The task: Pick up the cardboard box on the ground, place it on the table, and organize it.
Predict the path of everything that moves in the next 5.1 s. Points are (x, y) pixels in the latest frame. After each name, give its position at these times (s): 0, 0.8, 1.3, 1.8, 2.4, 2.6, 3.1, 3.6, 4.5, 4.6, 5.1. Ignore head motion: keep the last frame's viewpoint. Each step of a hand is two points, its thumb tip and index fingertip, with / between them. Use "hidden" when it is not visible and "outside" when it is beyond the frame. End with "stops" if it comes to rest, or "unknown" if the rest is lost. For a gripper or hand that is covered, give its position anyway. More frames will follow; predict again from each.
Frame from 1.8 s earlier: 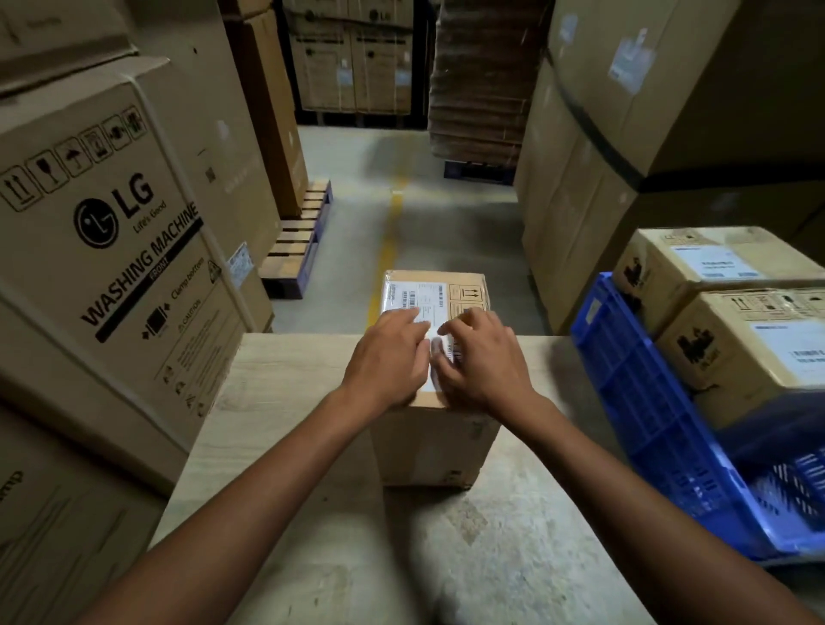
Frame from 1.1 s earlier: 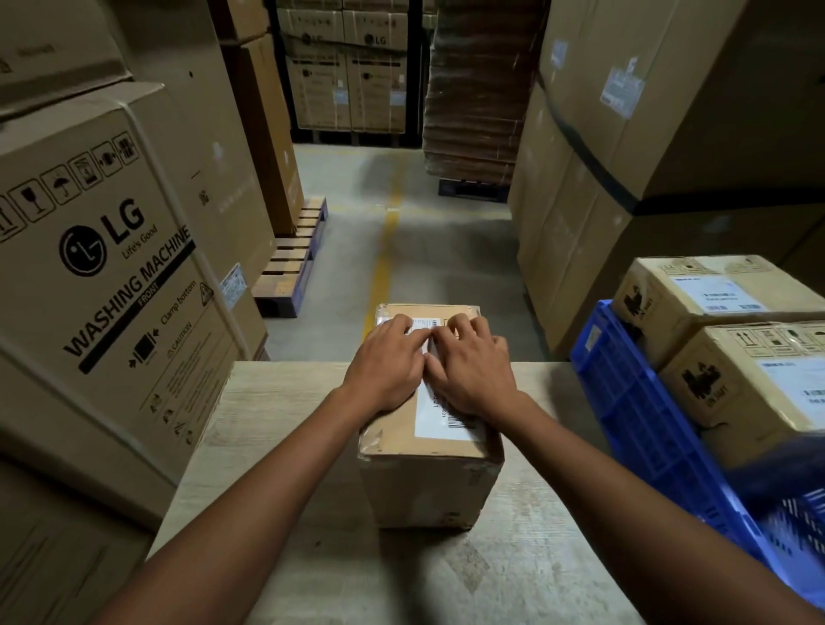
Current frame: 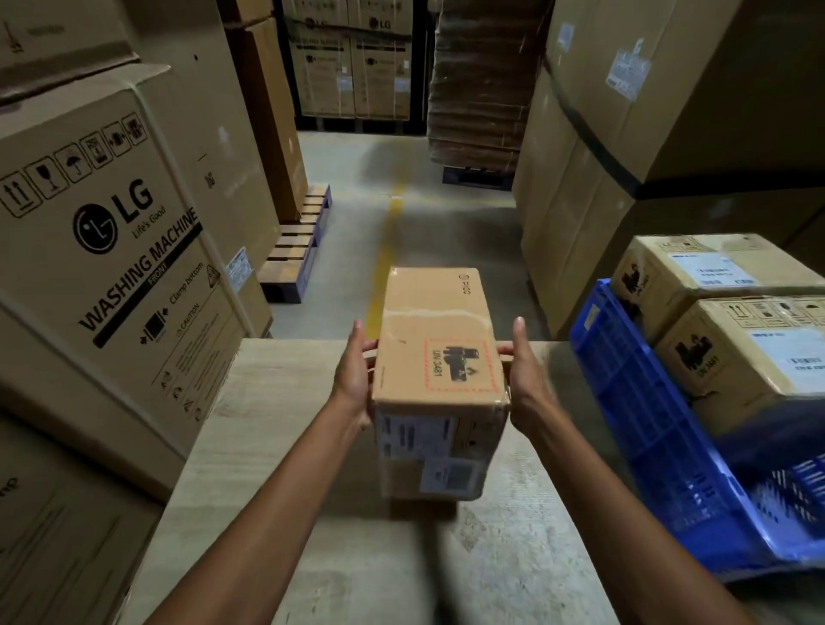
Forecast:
brown PICO cardboard box: (438, 381) (430, 384) (429, 381) (428, 382) (429, 385) (432, 385) (431, 385) (515, 390) (342, 389) (321, 380) (296, 368)
left hand: (363, 322)/(394, 345) (356, 282)/(392, 314) (358, 337)/(396, 351) (419, 373)/(418, 356) (423, 343)/(421, 319) (421, 338)/(420, 333) (407, 303)/(414, 305) (471, 351)/(464, 336) (296, 373)/(290, 348) (270, 362)/(268, 339) (243, 351)/(242, 326)
right hand: (517, 320)/(482, 354) (520, 310)/(485, 318) (502, 343)/(462, 359) (445, 378)/(448, 358) (426, 355)/(437, 336) (427, 351)/(439, 338) (424, 325)/(427, 310) (598, 334)/(589, 335) (361, 387)/(389, 355) (334, 377)/(365, 346) (299, 366)/(322, 338)

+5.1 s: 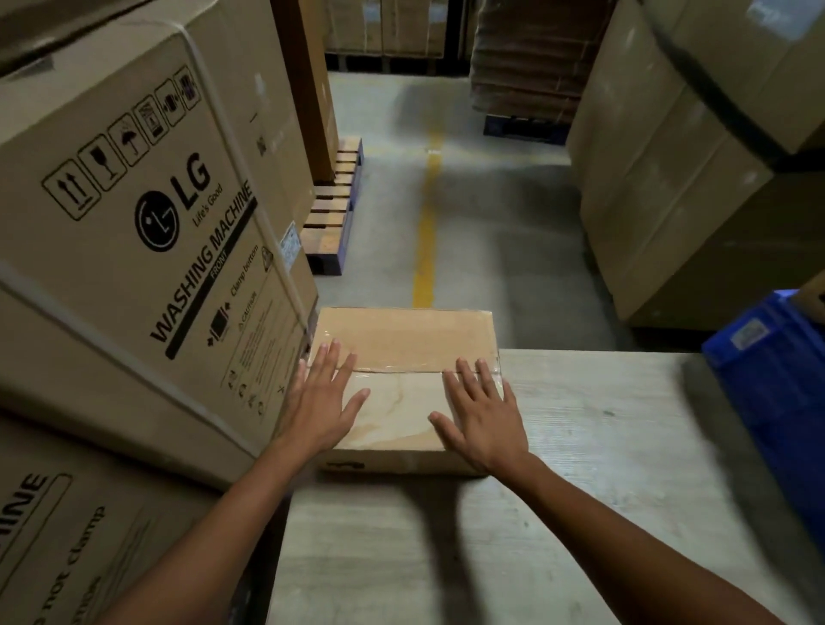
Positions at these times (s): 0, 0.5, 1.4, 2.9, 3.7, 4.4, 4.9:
brown PICO cardboard box: (404, 390) (383, 385) stops
brown PICO cardboard box: hidden hidden hidden outside outside (705, 599) (700, 580)
left hand: (363, 387)/(348, 348) (685, 475)/(650, 386) unknown
right hand: (435, 409)/(448, 366) (714, 513)/(781, 458) unknown

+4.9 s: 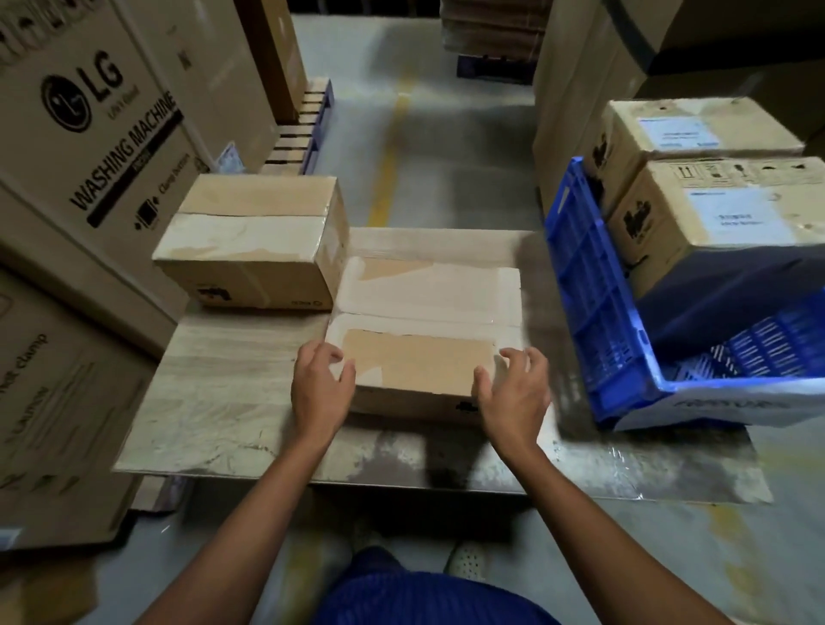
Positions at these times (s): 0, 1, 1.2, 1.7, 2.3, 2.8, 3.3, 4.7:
brown PICO cardboard box: (425, 338) (425, 334) (426, 338) (427, 340) (422, 336) (426, 337) (427, 334) (420, 291)
left hand: (349, 364)/(342, 362) (378, 330)/(384, 306) (386, 299)/(386, 294) (435, 305)/(431, 275) (460, 363)/(472, 327) (445, 393)/(452, 382) (397, 373)/(409, 353) (344, 241)/(326, 240)
right hand: (479, 371)/(501, 359) (378, 343)/(391, 317) (394, 326)/(406, 302) (440, 312)/(451, 282) (473, 351)/(472, 347) (470, 390)/(473, 388) (417, 378)/(427, 364) (499, 250)/(541, 277)

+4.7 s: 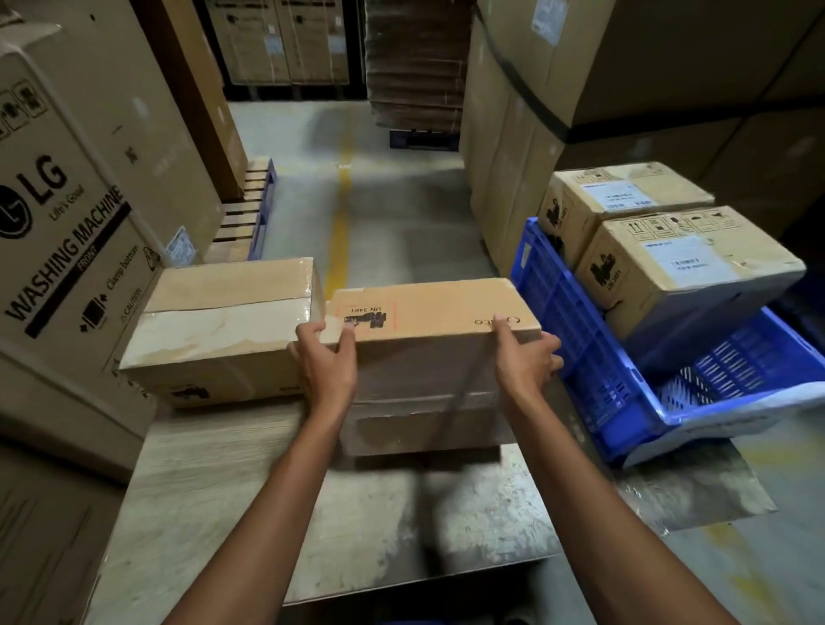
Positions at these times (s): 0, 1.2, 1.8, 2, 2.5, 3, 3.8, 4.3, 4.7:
brown PICO cardboard box: (429, 363) (432, 381) (431, 383) (431, 382) (428, 376) (430, 378) (434, 370) (432, 385) (433, 383)
left hand: (348, 325)/(327, 325) (382, 364)/(378, 343) (434, 348)/(424, 317) (450, 348)/(444, 319) (448, 390)/(449, 388) (391, 342)/(369, 314) (369, 373)/(357, 377) (374, 428)/(376, 415) (398, 416)/(390, 389)
right hand: (499, 315)/(538, 333) (396, 365)/(416, 354) (439, 349)/(447, 318) (455, 347)/(458, 316) (476, 379)/(483, 374) (469, 354)/(485, 330) (499, 354)/(519, 365) (470, 416)/(489, 407) (408, 424)/(412, 406)

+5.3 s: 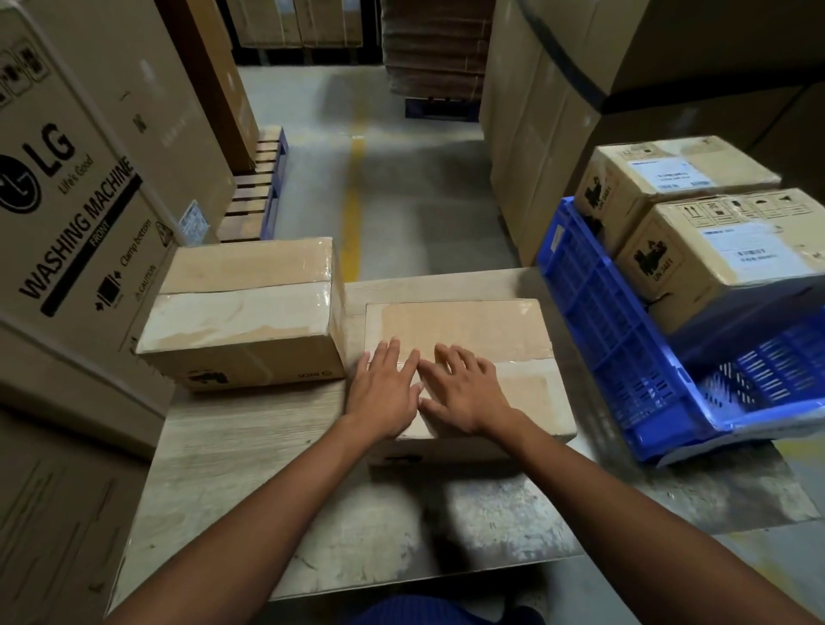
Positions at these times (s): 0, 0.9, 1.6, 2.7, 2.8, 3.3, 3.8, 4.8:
brown PICO cardboard box: (462, 379) (452, 374) (456, 377) (467, 337) (469, 346) (474, 360) (472, 358) (463, 354)
left hand: (420, 378)/(415, 344) (514, 354)/(503, 322) (486, 388)/(502, 356) (372, 288)/(357, 305) (380, 314)/(358, 329) (406, 354)/(409, 340) (426, 337)/(423, 296) (495, 323)/(487, 303)
right hand: (419, 395)/(422, 356) (512, 360)/(521, 324) (505, 389)/(510, 365) (562, 295)/(582, 319) (559, 319)/(583, 344) (497, 355)/(507, 331) (443, 336)/(461, 317) (494, 342)/(515, 299)

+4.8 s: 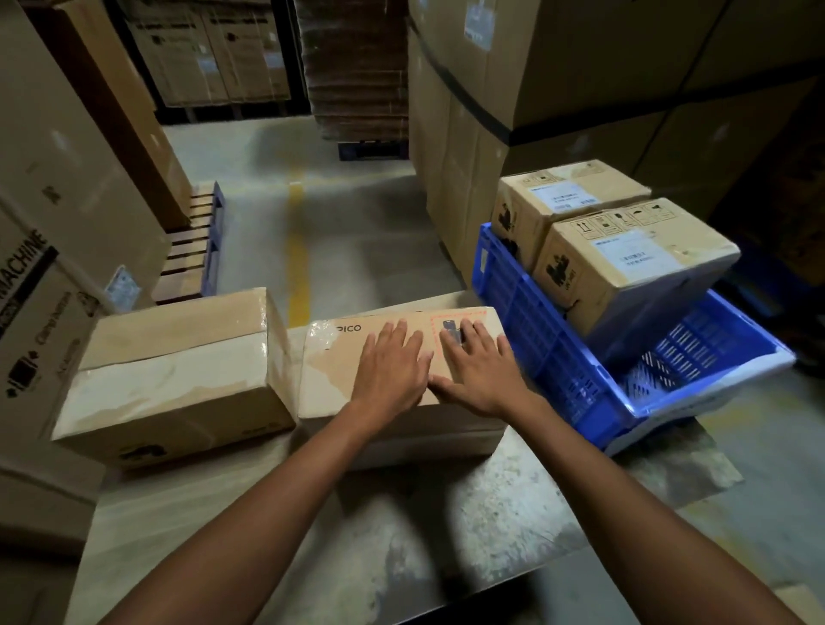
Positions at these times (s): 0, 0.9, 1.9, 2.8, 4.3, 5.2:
brown PICO cardboard box: (402, 384) (405, 386) (358, 415) (385, 374) (396, 368) (399, 422)
left hand: (427, 349)/(420, 332) (363, 350)/(339, 334) (300, 305)/(315, 293) (374, 393)/(372, 385) (295, 319)/(350, 322) (315, 344)/(351, 359)
right hand: (427, 369)/(444, 324) (461, 354)/(487, 344) (410, 296)/(395, 296) (404, 381)/(404, 380) (460, 296)/(424, 309) (447, 332)/(410, 363)

